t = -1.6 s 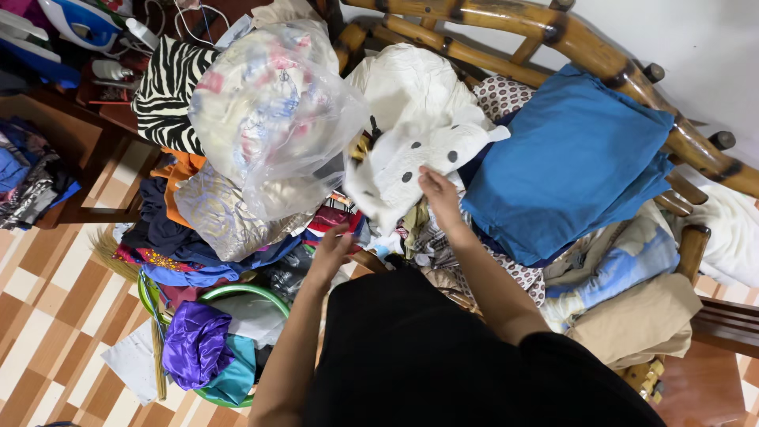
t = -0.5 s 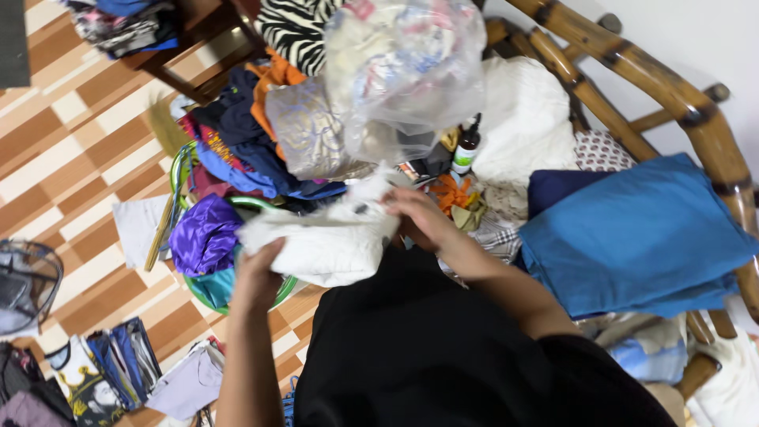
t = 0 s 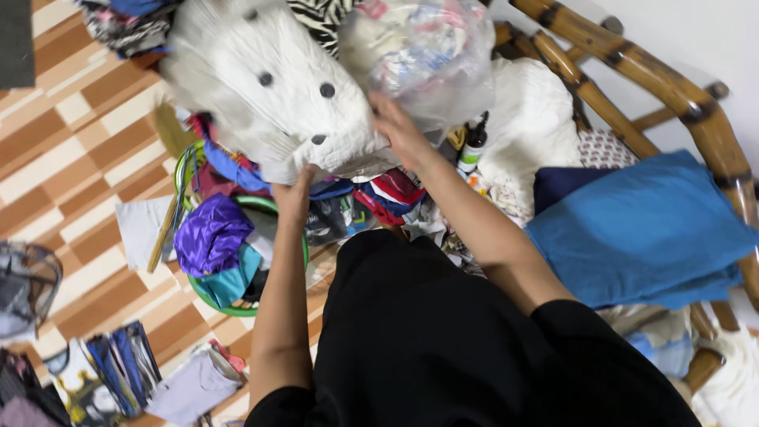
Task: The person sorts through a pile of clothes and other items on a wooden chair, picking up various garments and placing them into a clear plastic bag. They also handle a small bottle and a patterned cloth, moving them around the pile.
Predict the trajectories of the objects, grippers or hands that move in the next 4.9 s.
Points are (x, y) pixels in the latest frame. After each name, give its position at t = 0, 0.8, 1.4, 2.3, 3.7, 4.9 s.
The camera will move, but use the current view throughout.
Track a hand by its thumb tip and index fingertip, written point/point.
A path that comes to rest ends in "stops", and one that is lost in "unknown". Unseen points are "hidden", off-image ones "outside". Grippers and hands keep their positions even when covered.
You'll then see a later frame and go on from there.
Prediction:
white cloth with black polka dots: (279, 95) (345, 79) (412, 65) stops
clear plastic bag of folded linens: (421, 59) (421, 59) (465, 11) (502, 6) (516, 11) (532, 21)
dark spray bottle with green label: (474, 145) (474, 145) (474, 145) (526, 114) (553, 114) (550, 121)
left hand: (312, 170)/(303, 159) (341, 139)/(296, 106) (415, 106)/(400, 49) (436, 25)/(436, 14) (514, 77)/(527, 64) (511, 55)/(533, 41)
right hand: (370, 118)/(363, 97) (518, 201)/(518, 196) (494, 179)/(493, 175) (491, 127)/(494, 119) (490, 120)/(486, 124) (480, 120)/(483, 119)

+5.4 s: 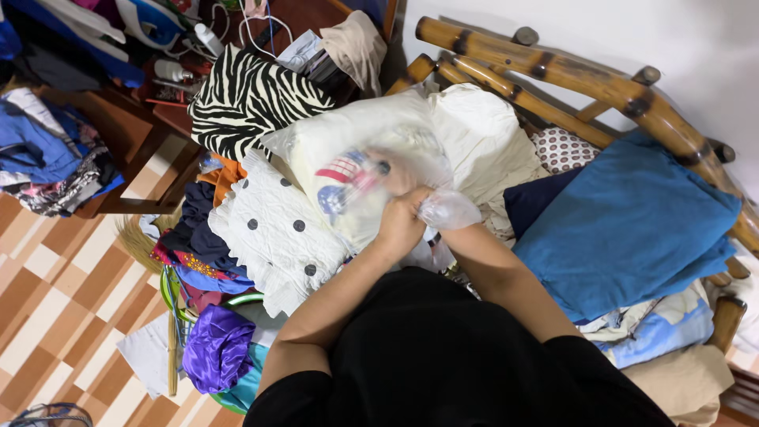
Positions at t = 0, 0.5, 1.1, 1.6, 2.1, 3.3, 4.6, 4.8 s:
dark spray bottle with green label: (394, 190) (394, 184) (394, 189) (393, 187) (407, 208) (425, 228) (404, 188) (401, 189)
left hand: (427, 210)/(438, 196) (425, 209)/(436, 192) (444, 229)/(460, 215) (430, 229)/(440, 213) (372, 187)/(376, 176) (384, 157)/(384, 152) (421, 207)/(418, 199) (418, 202)/(418, 195)
right hand: (376, 159)/(372, 136) (377, 156)/(386, 153) (372, 160)/(382, 157) (378, 161)/(390, 160) (394, 177)/(389, 166) (417, 187)/(414, 189) (408, 162)/(398, 156) (401, 167)/(391, 160)

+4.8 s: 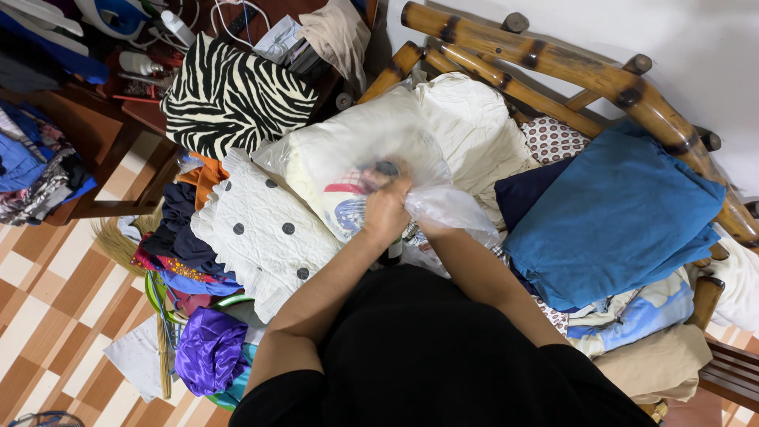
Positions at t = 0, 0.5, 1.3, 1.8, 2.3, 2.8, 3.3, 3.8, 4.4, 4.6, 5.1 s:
clear plastic bag of folded linens: (362, 166) (365, 164) (372, 170) (368, 168) (363, 168) (364, 176) (344, 173) (329, 167) (302, 126) (297, 119) (312, 106)
dark spray bottle with green label: (394, 183) (396, 237) (418, 177) (412, 180) (379, 197) (374, 204) (384, 245) (504, 299) (491, 316) (498, 334) (534, 346)
left hand: (411, 199)/(411, 192) (416, 201)/(407, 197) (410, 213)/(410, 204) (414, 213)/(411, 207) (411, 223)/(419, 208) (411, 225)/(417, 211) (372, 195)/(369, 191) (251, 132)/(236, 140) (281, 135)/(273, 126) (287, 132)/(279, 123) (311, 125)/(309, 113)
right hand: (394, 160)/(384, 152) (386, 210)/(381, 196) (402, 160)/(414, 157) (393, 165)/(402, 165) (398, 182)/(362, 171) (389, 184)/(358, 180) (358, 187)/(351, 168) (504, 274)/(500, 270) (513, 298)/(512, 298) (532, 325)/(529, 325) (566, 359)/(567, 360)

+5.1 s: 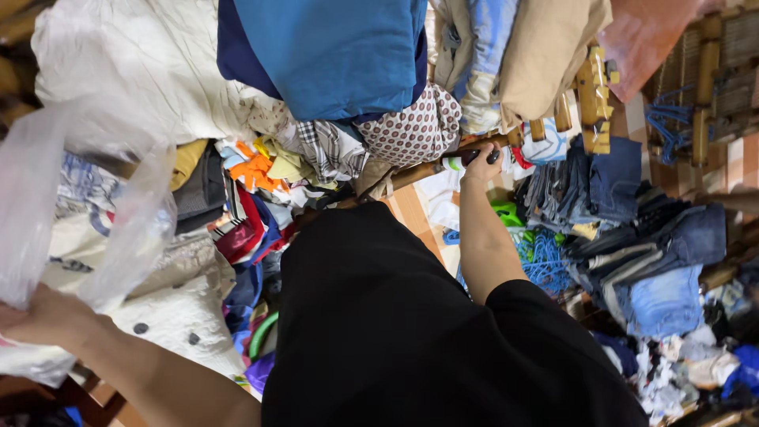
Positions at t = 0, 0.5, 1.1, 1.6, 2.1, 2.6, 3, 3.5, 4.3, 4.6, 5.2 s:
clear plastic bag of folded linens: (77, 225) (72, 244) (65, 231) (79, 234) (109, 229) (74, 237) (36, 260) (19, 207) stops
large cream-white sheet: (142, 65) (142, 65) (142, 65) (142, 65) (149, 71) (57, 39) (164, 51) (324, 71) (320, 75) (338, 79) (304, 62)
left hand: (27, 273)/(5, 270) (49, 295)/(36, 298) (68, 293)/(60, 294) (82, 279)/(74, 277) (103, 263)/(101, 267) (81, 240)/(51, 239) (103, 197)/(6, 183) (226, 132)/(223, 128) (252, 146)/(220, 153) (286, 167)/(279, 167) (266, 157)/(283, 151)
right hand: (492, 141)/(497, 139) (459, 135)/(468, 129) (387, 142)/(395, 117) (253, 163)/(245, 141) (218, 145)/(194, 108) (188, 37)/(159, 3) (317, 17)/outside (439, 45)/(435, 31) (461, 93)/(458, 80) (459, 92)/(457, 81) (502, 175)/(504, 167)

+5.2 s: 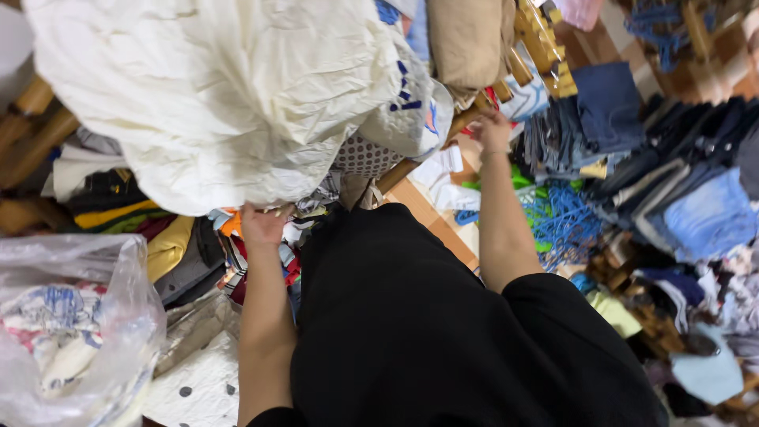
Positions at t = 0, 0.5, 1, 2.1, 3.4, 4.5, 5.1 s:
dark spray bottle with green label: hidden hidden hidden (432, 205) (450, 180) (395, 136) (366, 195)
large cream-white sheet: (225, 95) (272, 61) stops
left hand: (245, 198)/(259, 185) (274, 213)/(286, 211) (389, 213)/(392, 209) (410, 231)/(417, 197) (392, 182)/(386, 159) (265, 196)/(264, 190) (238, 220)/(235, 214)
right hand: (482, 114)/(481, 105) (433, 168)/(445, 154) (408, 155)/(433, 132) (421, 216)/(441, 186) (438, 140)/(447, 146) (356, 92)/(373, 93) (314, 186)/(327, 175)

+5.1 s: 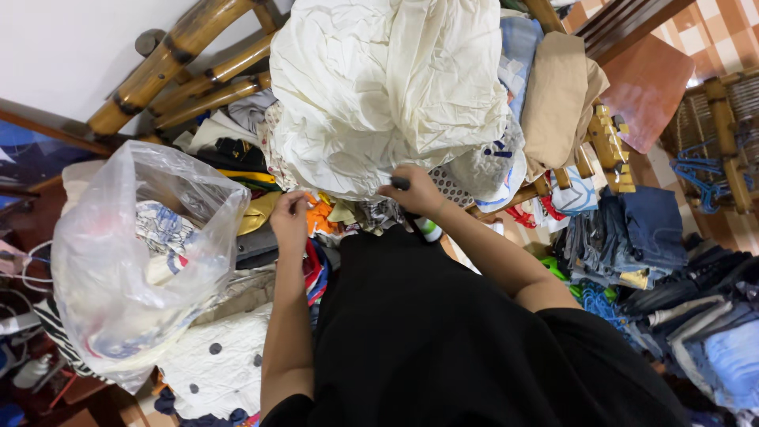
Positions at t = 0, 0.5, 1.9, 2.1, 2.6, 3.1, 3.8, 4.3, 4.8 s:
dark spray bottle with green label: (420, 216) (454, 152) (525, 197) (575, 190) (539, 102) stops
large cream-white sheet: (389, 95) (389, 95) (385, 72) (389, 72) (390, 84) (384, 87) (329, 138) (358, 152) (372, 128)
left hand: (302, 199)/(301, 193) (304, 169)/(306, 163) (396, 132)/(381, 108) (403, 127)/(385, 100) (403, 128)/(383, 94) (398, 138)/(394, 102) (386, 177)/(373, 157) (379, 182)/(376, 161) (363, 219)/(370, 210)
right hand: (380, 191)/(395, 186) (456, 99)/(467, 107) (533, 151)/(537, 158) (583, 141)/(592, 151) (530, 69)/(551, 63) (476, 97)/(475, 89) (353, 167)/(343, 150) (406, 136)/(391, 129) (414, 119)/(409, 118)

